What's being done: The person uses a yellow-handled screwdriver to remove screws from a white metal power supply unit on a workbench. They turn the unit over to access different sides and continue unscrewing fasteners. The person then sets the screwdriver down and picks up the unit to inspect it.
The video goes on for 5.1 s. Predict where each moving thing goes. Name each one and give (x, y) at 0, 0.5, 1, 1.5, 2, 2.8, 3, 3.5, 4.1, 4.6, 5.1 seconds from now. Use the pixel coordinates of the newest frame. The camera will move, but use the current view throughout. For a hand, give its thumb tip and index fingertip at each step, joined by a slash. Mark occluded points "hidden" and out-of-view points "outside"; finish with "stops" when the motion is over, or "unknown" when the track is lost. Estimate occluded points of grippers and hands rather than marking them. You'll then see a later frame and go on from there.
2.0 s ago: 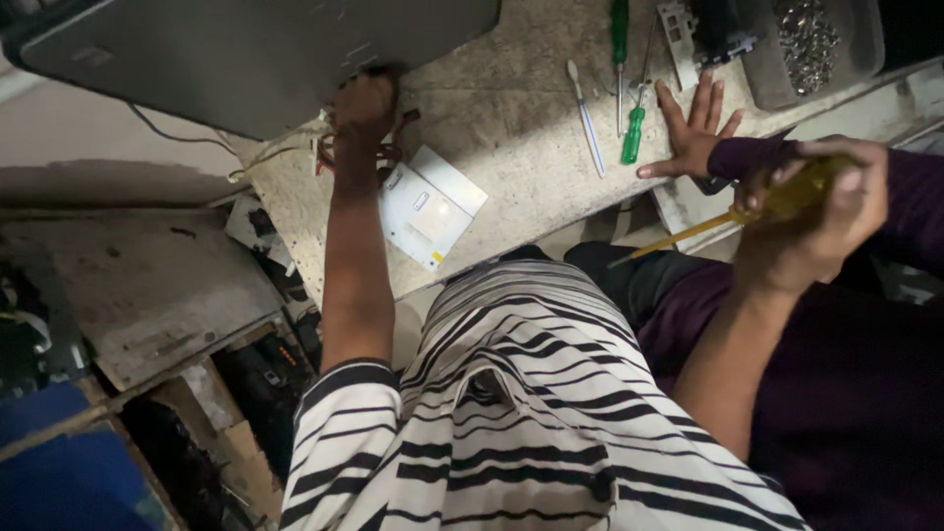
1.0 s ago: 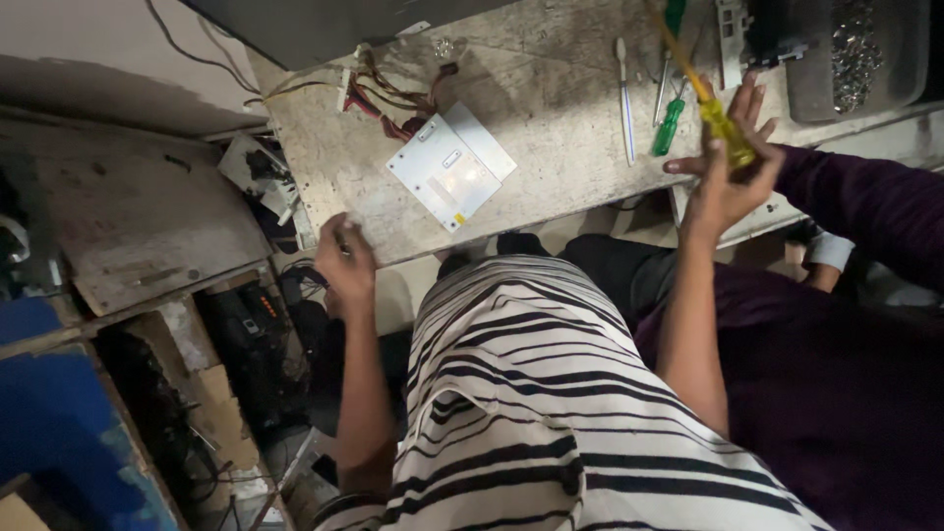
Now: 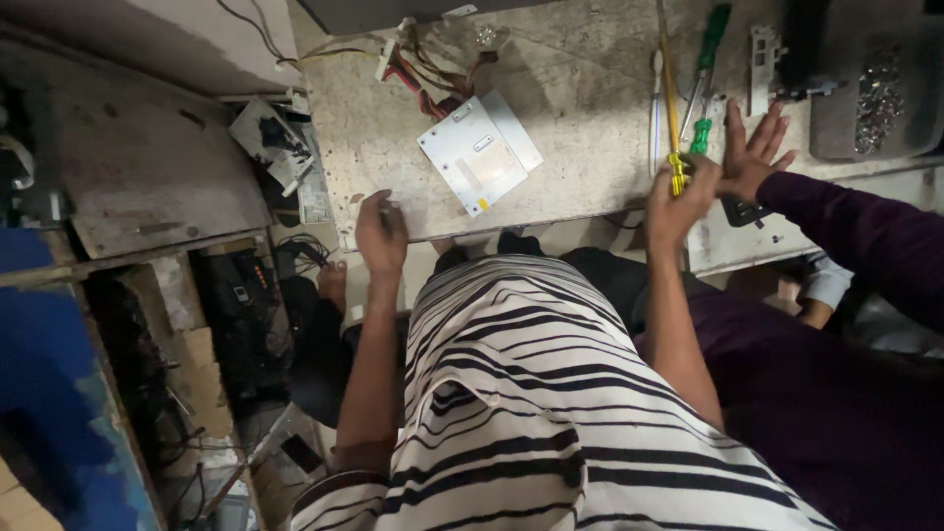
white metal power supply unit: (479, 152) (477, 152) (464, 171) (466, 166) (468, 175) (456, 195) (461, 185) (440, 191) (460, 201) (459, 202) (471, 197)
long yellow-handled screwdriver: (673, 118) (674, 120) (674, 120) (674, 120) (674, 120) (674, 120) (674, 120) (674, 120) (674, 120) (674, 115) (734, 101)
left hand: (393, 203)/(387, 188) (479, 228)/(412, 149) (478, 207)/(421, 158) (512, 202)/(425, 139) (495, 205)/(429, 133) (466, 216)/(408, 173) (425, 224)/(424, 208) (426, 197)/(415, 165) (457, 191)/(419, 152) (451, 196)/(417, 155) (468, 200)/(421, 155)
right hand: (667, 166)/(680, 153) (517, 184)/(522, 159) (515, 198)/(502, 164) (518, 204)/(496, 168) (533, 171)/(522, 161) (433, 131)/(455, 81) (440, 239)/(457, 138) (498, 187)/(488, 118) (545, 157)/(536, 129) (663, 152)/(683, 136) (686, 151)/(707, 85)

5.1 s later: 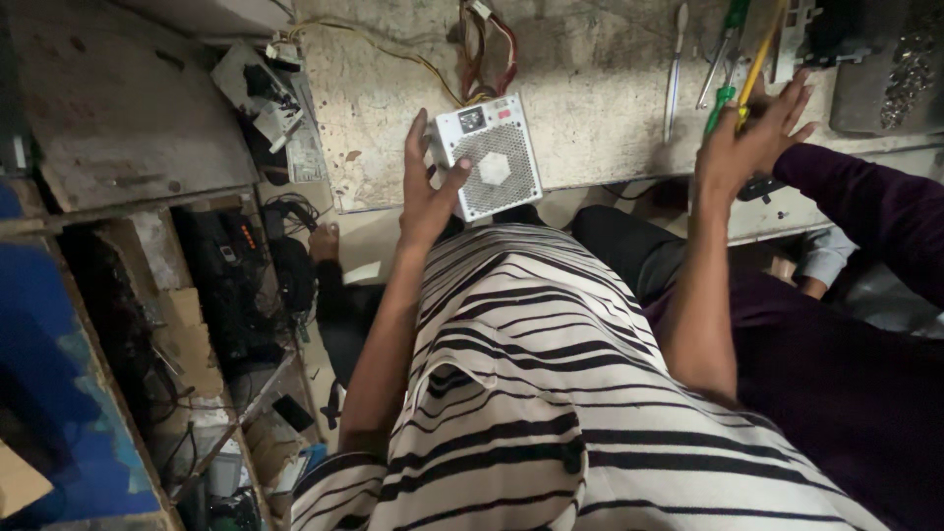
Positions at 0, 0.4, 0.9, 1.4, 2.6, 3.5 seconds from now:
white metal power supply unit: (488, 158) (537, 148) stops
long yellow-handled screwdriver: (757, 66) (753, 89) (549, 127) (396, 124) (405, 185) (409, 179)
left hand: (470, 163)/(422, 112) (438, 168)/(420, 132) (462, 129)/(485, 106) (328, 66)/(356, 72) (344, 206)/(334, 195) (339, 196)/(349, 172)
right hand: (699, 120)/(728, 48) (731, 123)/(753, 108) (578, 179)/(583, 150) (460, 185)/(466, 162) (551, 170)/(543, 132) (562, 164)/(556, 128)

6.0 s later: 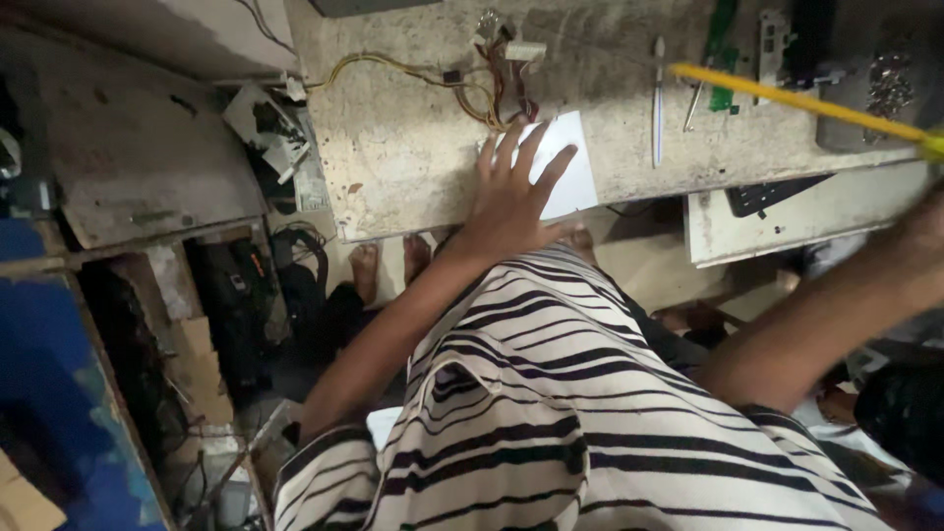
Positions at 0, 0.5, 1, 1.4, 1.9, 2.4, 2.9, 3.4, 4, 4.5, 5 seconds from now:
white metal power supply unit: (543, 168) (524, 173) (504, 173) (504, 171) (474, 178) stops
long yellow-handled screwdriver: hidden hidden (797, 152) (791, 150) (721, 153) (706, 153) (692, 155) (682, 164) (670, 168) (536, 138) (527, 133)
left hand: (579, 222)/(578, 142) (537, 227)/(536, 146) (503, 236)/(484, 152) (488, 236)/(495, 155) (478, 241)/(440, 170) (480, 239)/(440, 173) (477, 241)/(441, 171) (479, 242)/(441, 174) (480, 241)/(441, 172) (479, 241)/(444, 176) (477, 245)/(436, 180)

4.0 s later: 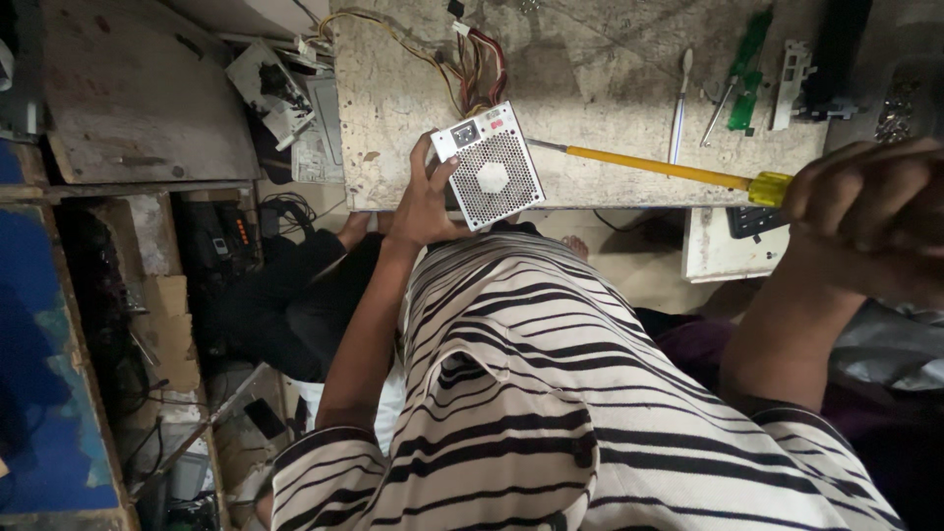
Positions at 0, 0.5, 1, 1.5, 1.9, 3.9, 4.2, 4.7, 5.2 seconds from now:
white metal power supply unit: (488, 167) (490, 168) (489, 169) (497, 164) (476, 174) (465, 137) (445, 149) stops
long yellow-handled screwdriver: (693, 174) (584, 118) (571, 114) (654, 87) (542, 158) hidden (706, 165) (657, 162) (666, 190)
left hand: (482, 231)/(456, 155) (482, 232)/(457, 160) (479, 235)/(450, 162) (481, 231)/(457, 158) (472, 233)/(447, 164) (449, 134)/(395, 80) (404, 152)/(363, 124) (408, 160)/(367, 148) (412, 160)/(369, 146)
right hand: (934, 272)/(894, 239) (679, 57)/(691, 94) (688, 49)/(662, 88) outside/(810, 51) (560, 218)/(546, 237) unknown

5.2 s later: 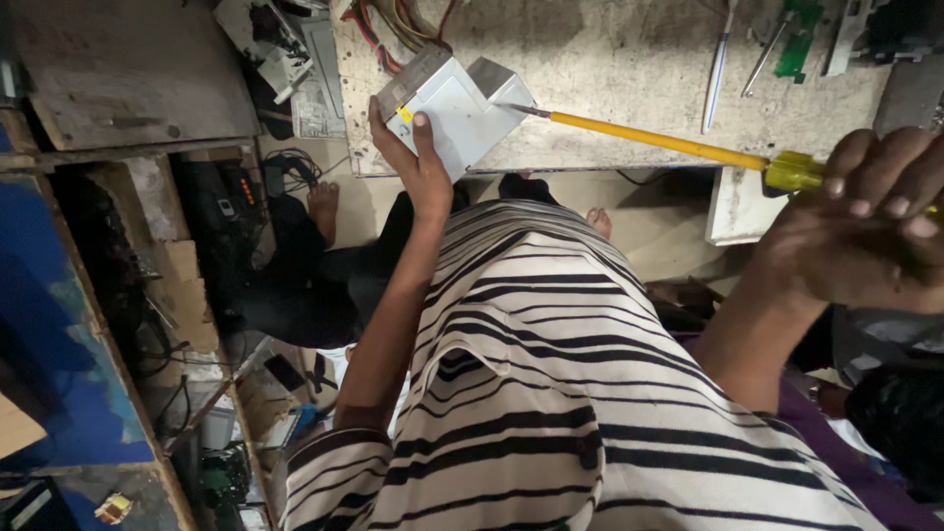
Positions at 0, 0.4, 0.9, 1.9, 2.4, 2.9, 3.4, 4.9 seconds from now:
white metal power supply unit: (453, 114) (452, 111) (472, 118) stops
long yellow-handled screwdriver: (701, 150) (720, 155) (679, 160) (655, 194) (700, 223) (430, 140) (457, 85) (505, 92)
left hand: (419, 117)/(372, 102) (419, 111)/(369, 95) (569, 170)/(562, 128) (631, 222)/(624, 199) (671, 254)/(663, 230) (260, 44)/(336, 63) (132, 41)/(234, 54) outside
right hand: (940, 234)/(900, 233) outside/(932, 227) (893, 122)/(902, 99) (865, 122)/(825, 131) outside/(936, 163) unknown

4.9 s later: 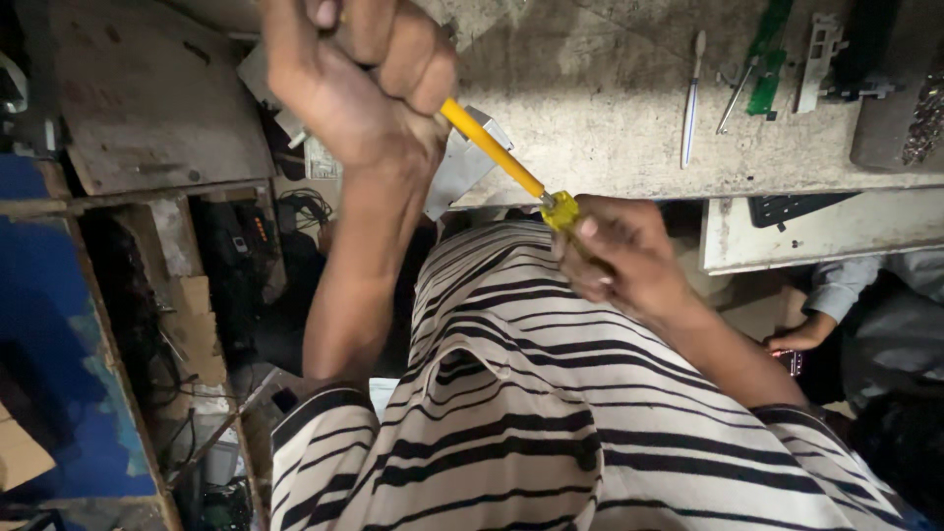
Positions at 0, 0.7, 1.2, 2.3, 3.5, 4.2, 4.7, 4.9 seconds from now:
long yellow-handled screwdriver: (479, 137) (677, 91) (815, 195) (746, 224) (583, 182) (692, 176) (649, 171) (648, 166)
left hand: outside/(329, 34) (441, 112)/(486, 103) (467, 206)/(438, 123) (473, 207)/(441, 154) (393, 106)/(391, 84) (501, 188)/(436, 111) stops
right hand: (580, 224)/(562, 250) (799, 119)/(824, 97) outside (928, 185)/(907, 217) (494, 197)/(499, 144) outside/(914, 227) (943, 271)/(849, 220) (943, 260)/(839, 210)

